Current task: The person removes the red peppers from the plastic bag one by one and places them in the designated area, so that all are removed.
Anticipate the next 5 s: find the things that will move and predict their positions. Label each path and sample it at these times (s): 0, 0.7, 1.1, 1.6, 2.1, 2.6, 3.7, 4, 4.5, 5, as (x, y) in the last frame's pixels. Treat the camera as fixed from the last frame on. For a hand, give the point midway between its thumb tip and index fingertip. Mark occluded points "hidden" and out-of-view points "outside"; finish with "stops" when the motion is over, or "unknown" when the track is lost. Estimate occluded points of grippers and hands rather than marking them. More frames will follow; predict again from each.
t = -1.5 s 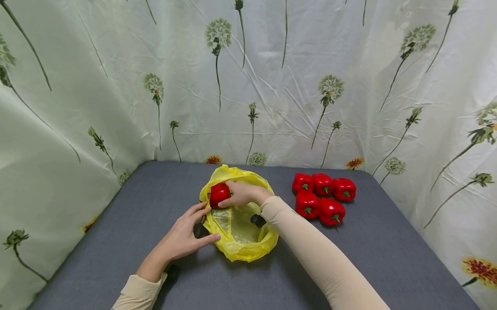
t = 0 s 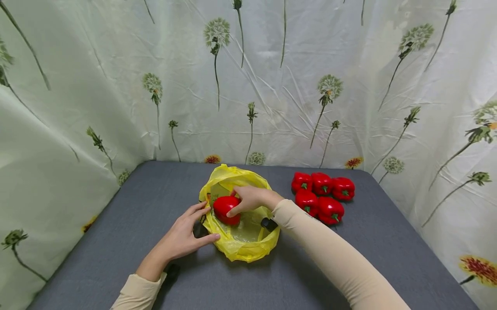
red bell pepper: (227, 210) (232, 212) (231, 213) (228, 218) (229, 218) (236, 208) (276, 188) (282, 189) (292, 188) (315, 187)
right hand: (226, 206) (232, 201) (232, 203) (225, 213) (221, 215) (230, 205) (274, 184) (281, 185) (292, 185) (315, 184)

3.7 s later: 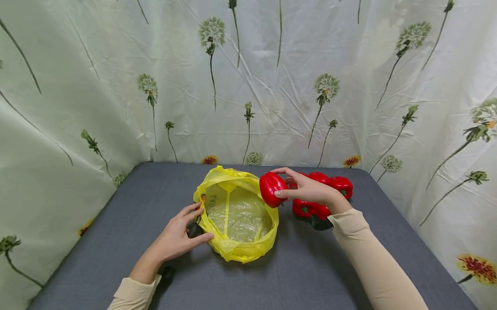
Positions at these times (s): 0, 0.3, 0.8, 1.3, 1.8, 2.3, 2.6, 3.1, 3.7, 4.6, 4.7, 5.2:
red bell pepper: (273, 189) (279, 190) (290, 189) (312, 188) (343, 194) (351, 197) (355, 201) (355, 207) (354, 212) stops
right hand: (271, 185) (278, 186) (289, 186) (313, 185) (345, 190) (354, 192) (359, 195) (358, 201) (357, 206) (361, 206) stops

